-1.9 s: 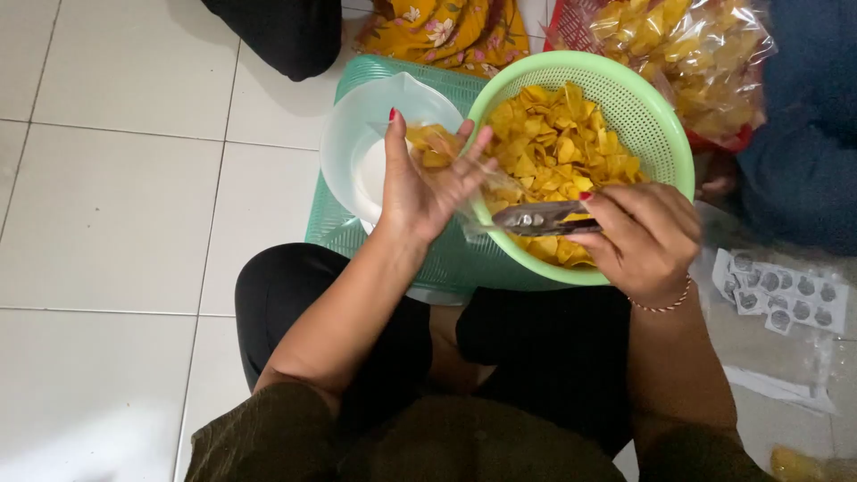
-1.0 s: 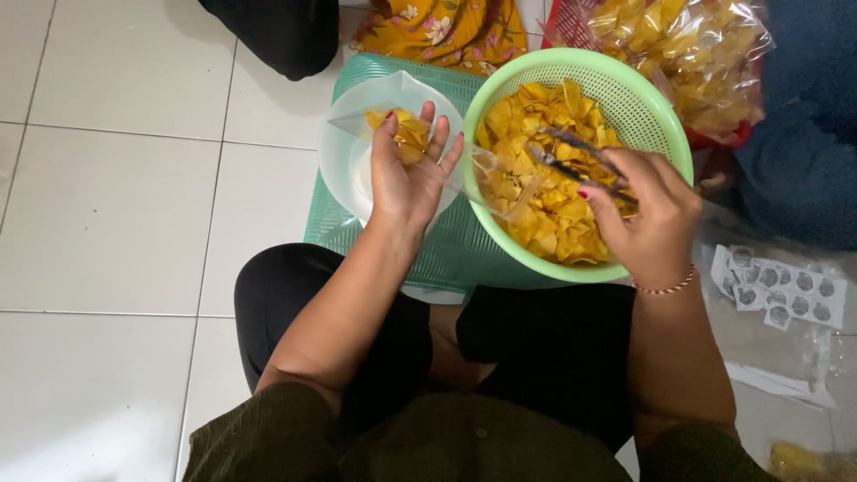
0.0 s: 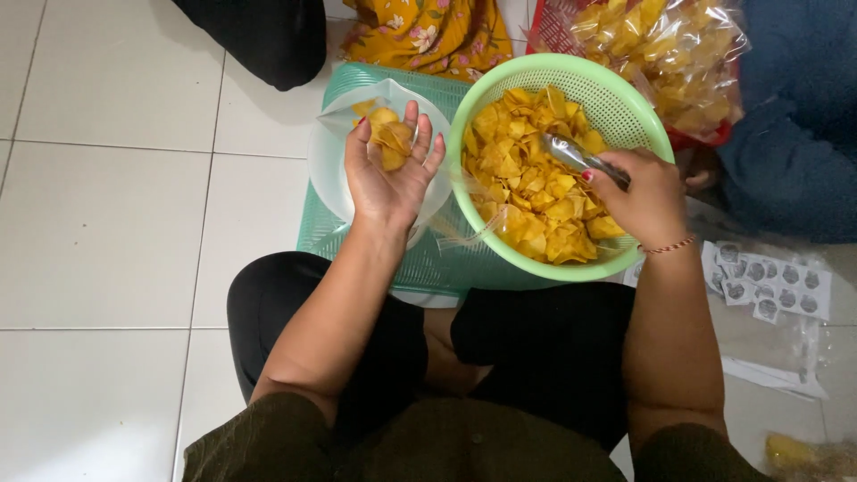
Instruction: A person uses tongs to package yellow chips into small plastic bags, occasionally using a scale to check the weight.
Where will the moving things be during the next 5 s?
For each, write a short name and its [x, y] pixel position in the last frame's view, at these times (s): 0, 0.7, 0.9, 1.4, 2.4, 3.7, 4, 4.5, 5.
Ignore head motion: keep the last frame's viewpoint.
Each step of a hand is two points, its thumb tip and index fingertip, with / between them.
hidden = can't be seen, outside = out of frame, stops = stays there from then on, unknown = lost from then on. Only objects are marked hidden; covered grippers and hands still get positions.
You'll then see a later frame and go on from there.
metal tongs: [589, 162] [605, 164] [584, 174] [557, 205] [561, 212] [730, 215] [777, 318] [590, 193] [596, 198]
left hand: [365, 123]/[389, 108] [362, 123]/[390, 106] [363, 124]/[392, 108] [361, 120]/[387, 105] [362, 122]/[395, 104] [368, 128]/[396, 112] [363, 125]/[394, 108] [362, 126]/[397, 109] [351, 123]/[370, 108]
right hand: [596, 177]/[602, 157] [610, 184]/[622, 161] [596, 194]/[603, 171] [572, 220]/[572, 197] [580, 225]/[579, 202] [728, 226]/[722, 225] [722, 285]/[703, 302] [613, 206]/[619, 203] [619, 212]/[608, 205]

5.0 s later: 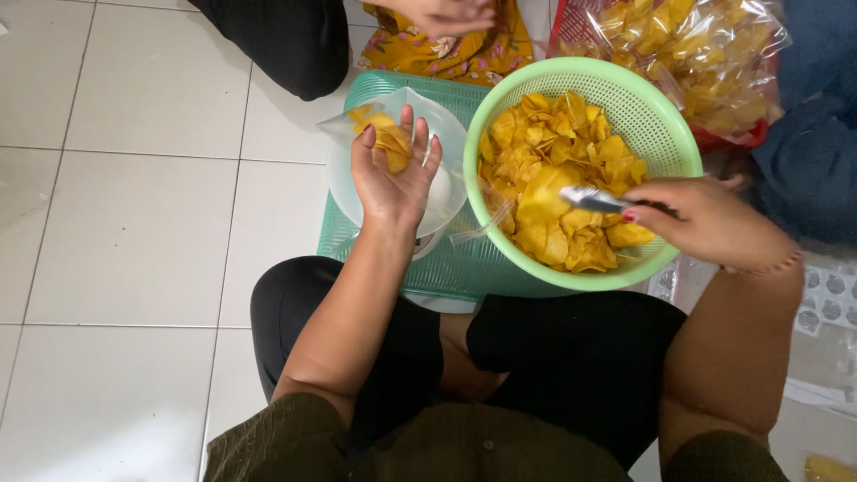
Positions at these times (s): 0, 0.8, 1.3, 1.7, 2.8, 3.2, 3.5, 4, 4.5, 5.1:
metal tongs: [613, 204] [553, 225] [550, 209] [519, 227] [511, 198] [518, 197] [529, 203] [640, 188] [674, 184] [633, 174]
small clear plastic bag of chips: [411, 157] [374, 148] [381, 145] [398, 153] [426, 151] [428, 148] [419, 148] [431, 153] [437, 154] [444, 158]
large round yellow chip: [549, 193] [491, 194] [494, 177] [462, 201] [467, 182] [466, 173] [458, 165] stops
left hand: [368, 131]/[387, 116] [340, 149]/[359, 108] [369, 152]/[362, 112] [406, 166]/[384, 126] [462, 177]/[425, 141] [453, 168]/[417, 135] [445, 161]/[406, 123] [437, 158]/[405, 123] [437, 159]/[400, 134] [443, 161]/[419, 125]
right hand: [637, 217]/[626, 211] [577, 251]/[568, 245] [569, 229]/[559, 222] [542, 244]/[528, 244] [532, 222]/[519, 215] [538, 218]/[526, 218] [554, 218]/[548, 245] [614, 219]/[595, 175] [620, 197]/[617, 178] [583, 200]/[585, 182]

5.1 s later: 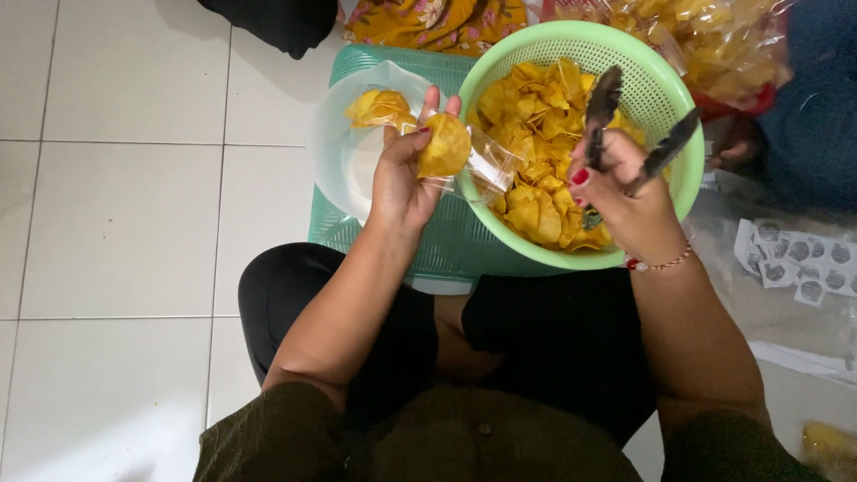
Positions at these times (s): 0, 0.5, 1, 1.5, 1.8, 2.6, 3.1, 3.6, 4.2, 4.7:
metal tongs: [625, 147] [590, 164] [604, 164] [597, 173] [598, 172] [532, 205] [508, 200] [490, 195] [500, 196] [529, 178]
small clear plastic bag of chips: [428, 138] [449, 135] [459, 132] [446, 130] [433, 150] [428, 149] [423, 135] [413, 132] [390, 127] [386, 126]
large round yellow chip: [445, 145] [475, 151] [485, 142] [464, 145] [446, 157] [453, 162] [448, 155] [441, 149] [401, 127] [393, 124]
left hand: [426, 142]/[401, 103] [421, 125]/[418, 116] [491, 176]/[426, 98] [425, 134]/[416, 105] [374, 122]/[392, 99] [379, 119]/[388, 102] [413, 131]/[387, 103] [441, 137]/[393, 104] [383, 112]/[367, 96] [353, 104]/[370, 89]
right hand: [573, 177]/[575, 159] [533, 183]/[539, 165] [544, 182]/[552, 161] [530, 200]/[537, 180] [537, 204]/[546, 161] [542, 232]/[545, 187] [512, 215]/[516, 184] [502, 215]/[505, 182] [508, 222]/[514, 173] [532, 207]/[550, 151]

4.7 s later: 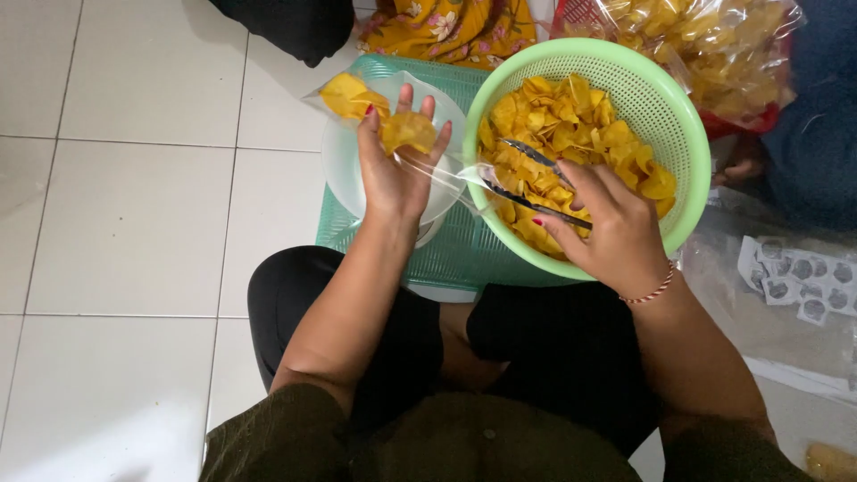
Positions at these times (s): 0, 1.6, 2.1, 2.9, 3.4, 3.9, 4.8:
metal tongs: [541, 187] hidden hidden [645, 133] [589, 171] [605, 160] [602, 179]
left hand: [371, 112]/[387, 98] [382, 116]/[403, 97] [387, 117]/[403, 98] [381, 115]/[389, 102] stops

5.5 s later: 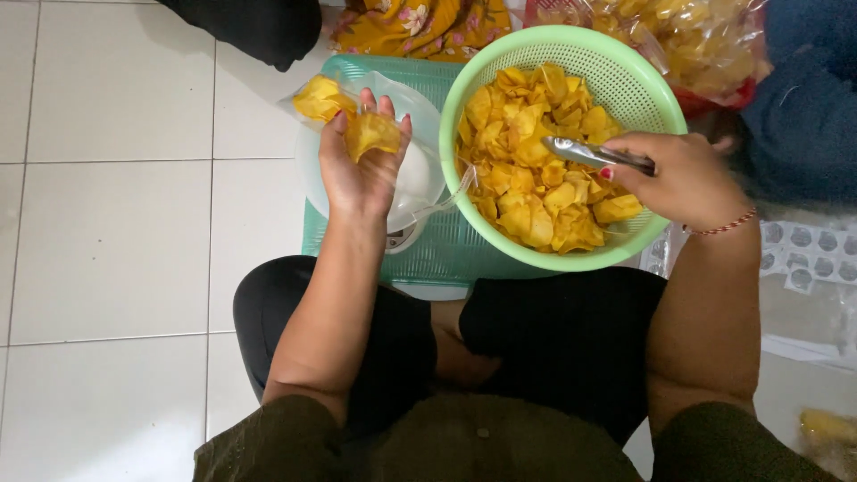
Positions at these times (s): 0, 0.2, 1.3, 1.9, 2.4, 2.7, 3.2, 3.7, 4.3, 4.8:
metal tongs: [600, 155] [593, 142] [503, 180] [460, 185] [471, 180] [583, 133] [573, 144] [596, 134] [635, 157] [629, 172]
small clear plastic bag of chips: [375, 137] [381, 139] [378, 140] [383, 141] [395, 144] [360, 136] [364, 140] stops
large round yellow chip: [374, 135] [380, 138] [385, 141] [392, 143] [401, 148] [356, 136] [360, 139] [368, 137] stops
left hand: [341, 118]/[357, 95] [348, 118]/[359, 101] [349, 120]/[367, 99] [366, 126]/[361, 116] [382, 132]/[381, 121] [333, 120]/[334, 112] [342, 122]/[345, 114] [348, 123]/[355, 109] [345, 122]/[353, 105] [343, 120]/[351, 100]
right hand: [618, 172]/[610, 146] [614, 164]/[606, 129] [525, 196]/[519, 165] [484, 202]/[487, 171] [484, 199]/[492, 161] [588, 165]/[602, 121] [584, 174]/[601, 144] [612, 155]/[606, 121] [662, 179]/[653, 150] [649, 197]/[647, 160]

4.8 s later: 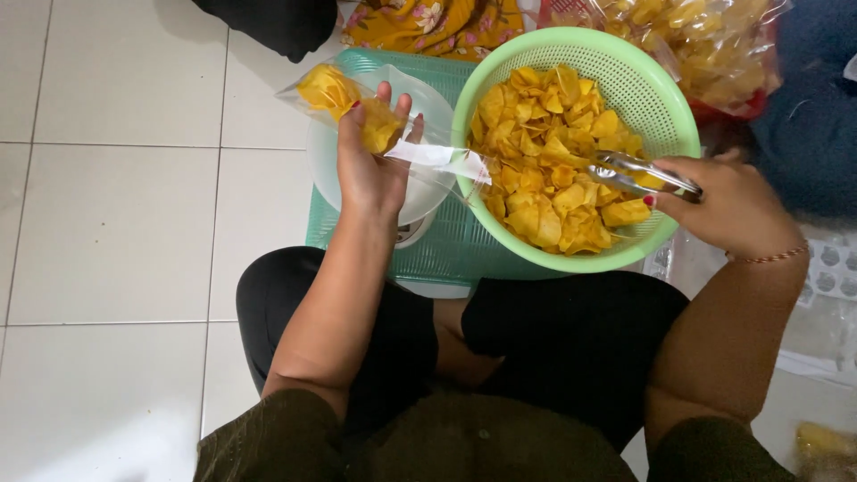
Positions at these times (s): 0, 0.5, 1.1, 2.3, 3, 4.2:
metal tongs: [643, 177] [631, 166] [634, 155] [628, 156] [617, 168] [529, 197]
small clear plastic bag of chips: [382, 127] [381, 127] [386, 129] [390, 129] [387, 125] [385, 110]
large round yellow chip: [380, 126] [380, 125] [385, 127] [388, 127] [386, 122] [409, 125]
oval yellow chip: hidden hidden hidden [565, 142] [541, 144] [464, 157]
left hand: [358, 110]/[366, 90] [359, 112]/[367, 91] [362, 111]/[370, 92] [367, 111]/[377, 89] [364, 108]/[378, 86] [372, 107]/[371, 74]
right hand: [663, 203]/[662, 165] [654, 196]/[654, 154] [656, 181]/[657, 149] [653, 179]/[646, 154] [635, 189]/[627, 159] [550, 211]/[531, 215]

